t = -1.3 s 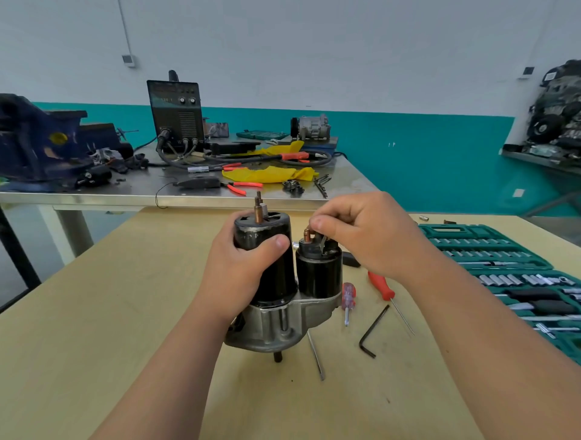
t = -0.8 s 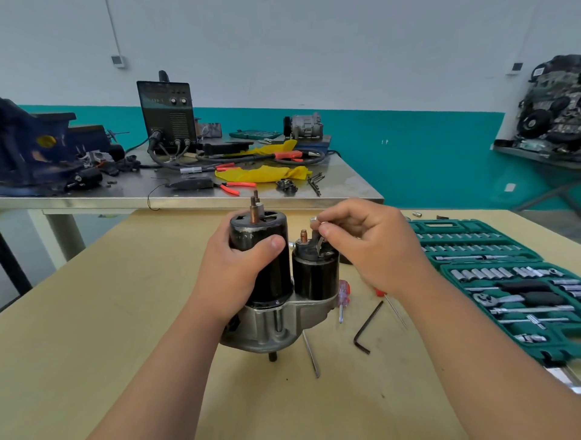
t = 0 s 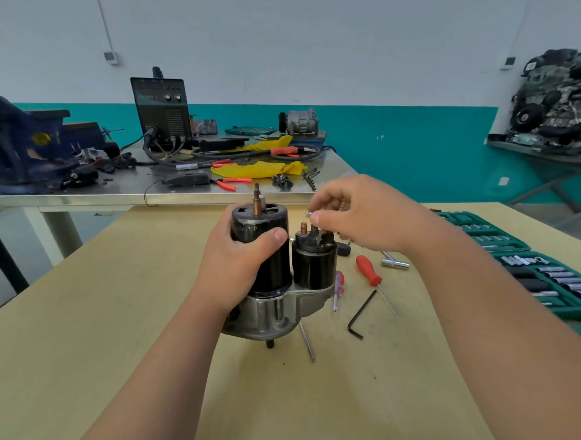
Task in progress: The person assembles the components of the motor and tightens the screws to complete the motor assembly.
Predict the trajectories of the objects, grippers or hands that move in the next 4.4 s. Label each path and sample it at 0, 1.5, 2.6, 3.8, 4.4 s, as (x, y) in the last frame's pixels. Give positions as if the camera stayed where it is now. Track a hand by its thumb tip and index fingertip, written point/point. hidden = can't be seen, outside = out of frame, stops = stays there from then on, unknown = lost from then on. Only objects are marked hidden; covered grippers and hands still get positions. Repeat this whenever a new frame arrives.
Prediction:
black and silver starter motor: (275, 275) (289, 275) (277, 282) (261, 281) (244, 275)
small metal nut: (310, 215) (339, 227) hidden (294, 215) (274, 211)
left hand: (283, 232)/(271, 210) (297, 230)/(289, 215) (279, 240)/(266, 214) (249, 238)/(242, 216) (229, 229)/(227, 222)
right hand: (302, 215)/(307, 220) (370, 215)/(371, 236) (291, 217)/(298, 231) (407, 226)/(399, 242) (378, 258)/(381, 240)

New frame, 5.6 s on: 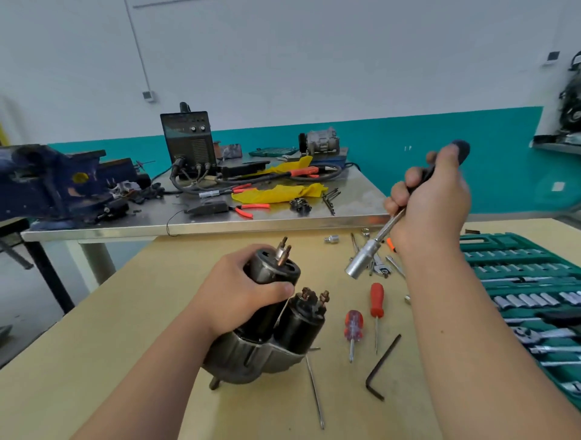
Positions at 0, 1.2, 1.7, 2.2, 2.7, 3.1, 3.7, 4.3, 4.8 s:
black and silver starter motor: (265, 327) (235, 346) (200, 363) (193, 370) stops
black-handled socket driver: (416, 191) (393, 302) (340, 344) (333, 368) (332, 367) (333, 371) (362, 391) (337, 391) (350, 386)
chrome deep socket: (361, 260) (319, 331) (269, 362) (261, 388) (266, 386) (262, 388) (251, 394) (248, 396) (245, 398)
small chrome bit socket: hidden hidden hidden hidden (101, 425) (143, 399) hidden hidden (292, 287)
left hand: (292, 290)/(290, 256) (278, 314)/(282, 286) (256, 324)/(245, 313) (234, 296)/(225, 276) (24, 380)/(21, 383) (144, 398)/(143, 412) (355, 377)/(350, 345) (355, 283)/(351, 284) (360, 379)/(357, 355)
right hand: (446, 151)/(425, 161) (406, 270)/(408, 276) (358, 320)/(350, 333) (351, 335)/(355, 355) (347, 336)/(356, 358) (357, 340)/(353, 350) (349, 366)/(372, 389) (354, 373)/(357, 371) (368, 346)/(365, 353)

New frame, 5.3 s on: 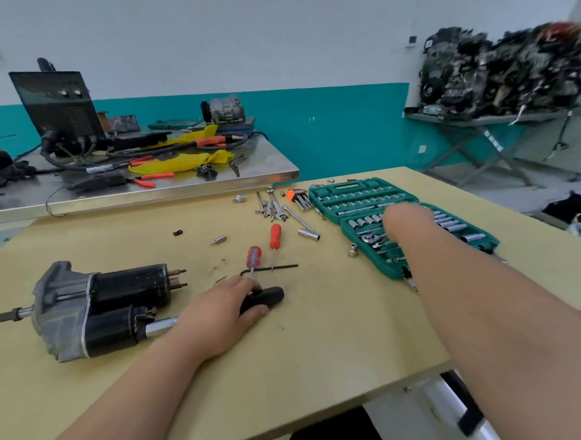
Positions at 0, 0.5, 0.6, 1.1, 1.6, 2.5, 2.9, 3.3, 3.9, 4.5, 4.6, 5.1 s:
black and silver starter motor: (98, 308) (98, 308) (98, 308) (98, 308) (98, 308) (98, 308) (98, 308) (98, 308) (98, 308) (100, 282) (104, 278) (102, 275)
black-handled socket driver: (250, 301) (250, 303) (250, 302) (251, 293) (248, 283) (247, 281) (248, 280) (249, 284) (248, 293) (239, 280) (237, 279) (238, 285)
green-handled ratchet wrench: (374, 239) (374, 239) (386, 232) (330, 248) (304, 299) (298, 316) (297, 320) (300, 311) (298, 303) (257, 233) (255, 221) (257, 230)
chrome deep socket: (161, 327) (161, 327) (161, 327) (161, 326) (156, 328) (155, 329) (156, 328) (157, 329) (150, 333) (167, 305) stops
left hand: (267, 303)/(264, 285) (267, 300)/(265, 286) (267, 300)/(264, 286) (263, 293)/(258, 283) (253, 280)/(243, 283) (253, 279)/(242, 282) (254, 279)/(241, 282) (256, 286)/(244, 277) (256, 292)/(250, 283) (166, 321)/(158, 299) (164, 319)/(156, 302) (169, 304)/(158, 301)
right hand: (401, 228)/(398, 221) (407, 223)/(389, 216) (406, 223)/(391, 218) (312, 224)/(308, 242) (287, 282)/(275, 259) (291, 284)/(276, 261) (292, 287)/(278, 262) (289, 285)/(272, 276) (268, 299)/(249, 280) (258, 253)/(259, 266) (259, 256)/(256, 263) (261, 251)/(255, 271)

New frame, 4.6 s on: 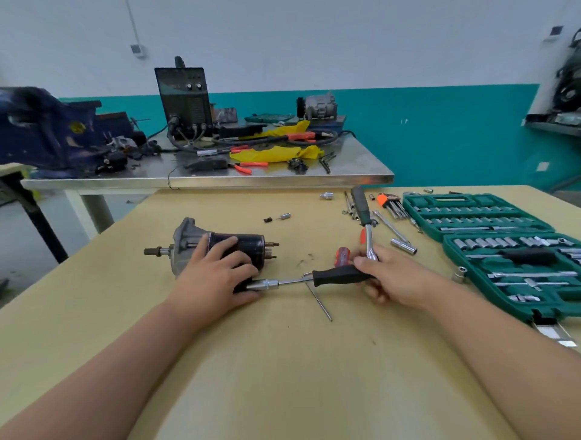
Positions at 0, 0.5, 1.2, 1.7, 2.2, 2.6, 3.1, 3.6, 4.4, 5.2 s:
black-handled socket driver: (326, 277) (325, 283) (324, 281) (321, 284) (320, 282) (319, 277) (319, 286) (319, 290) (331, 278) (319, 279)
green-handled ratchet wrench: (366, 222) (367, 235) (372, 230) (362, 240) (399, 278) (396, 296) (374, 235) (388, 253) (402, 244) (393, 252)
chrome deep socket: (261, 285) (261, 287) (265, 287) (264, 286) (265, 283) (262, 283) (260, 287) (259, 287) (268, 273) (259, 273)
left hand: (254, 299)/(249, 281) (263, 286)/(252, 280) (262, 295)/(254, 279) (269, 285)/(258, 281) (268, 284)/(262, 280) (267, 286)/(266, 271) (266, 292)/(262, 281) (269, 290)/(262, 278) (256, 289)/(242, 260) (263, 280)/(249, 263)
right hand: (352, 259)/(348, 265) (355, 254)/(345, 273) (361, 260)/(358, 275) (356, 267)/(354, 280) (360, 285)/(349, 278) (362, 284)/(351, 274) (358, 269)/(356, 280) (359, 283)/(353, 280) (374, 271)/(365, 277) (364, 274)/(353, 269)

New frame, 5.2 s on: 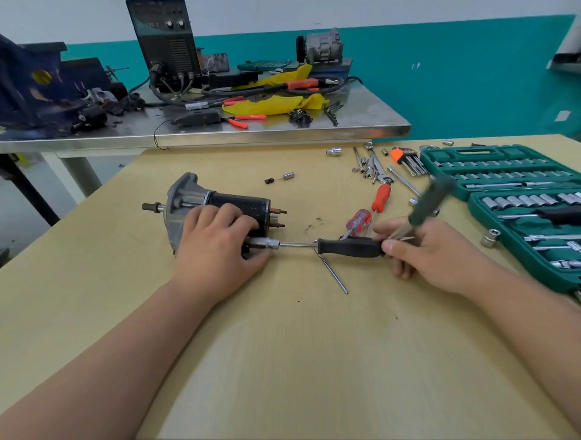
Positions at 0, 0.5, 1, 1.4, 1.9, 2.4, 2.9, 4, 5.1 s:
black-handled socket driver: (330, 247) (330, 244) (325, 246) (324, 247) (323, 247) (324, 242) (319, 244) (320, 247) (318, 251)
green-handled ratchet wrench: (418, 215) (413, 220) (386, 205) (394, 193) (385, 201) (407, 265) (388, 195) (394, 208) (399, 222)
chrome deep socket: (261, 242) (274, 244) (269, 245) (267, 245) (265, 244) (264, 244) (263, 243) hidden (245, 241)
left hand: (267, 250)/(250, 231) (277, 250)/(272, 234) (270, 251)/(264, 234) (272, 249)/(265, 233) (270, 243)/(264, 235) (275, 244)/(267, 237) (273, 250)/(265, 234) (273, 243)/(269, 237) (261, 254)/(241, 199)
right hand: (382, 241)/(370, 236) (375, 249)/(368, 238) (372, 227)/(368, 250) (369, 233)/(366, 248) (369, 232)/(367, 247) (367, 254)/(364, 238) (369, 224)/(363, 244) (362, 239)/(362, 238) (358, 253)/(360, 246)

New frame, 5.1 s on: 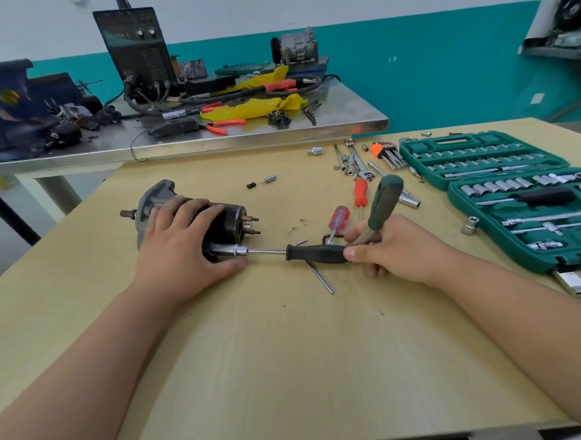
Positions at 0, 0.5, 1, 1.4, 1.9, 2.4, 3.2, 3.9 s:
black and silver starter motor: (186, 221) (193, 211) (191, 214) (194, 220) stops
black-handled socket driver: (301, 253) (302, 242) (303, 247) (339, 243) (309, 234) (327, 233) (399, 211) (446, 191)
green-handled ratchet wrench: (378, 218) (375, 193) (377, 205) (404, 182) (404, 200) (454, 212) (505, 210) (550, 207)
chrome deep socket: (227, 249) (229, 231) (236, 240) (275, 254) hidden hidden hidden hidden
left hand: (243, 261)/(220, 207) (243, 230)/(214, 203) (245, 250)/(222, 230) (292, 262)/(277, 224) (287, 254)/(267, 262) (310, 246)/(281, 258) (379, 239)/(354, 258) (410, 244)/(407, 267)
right hand: (342, 251)/(343, 244) (341, 224)/(347, 247) (342, 232)/(342, 244) (389, 196)/(383, 222) (382, 190)/(361, 203) (415, 195)/(426, 224) (475, 195)/(518, 174) (440, 160)/(443, 176)

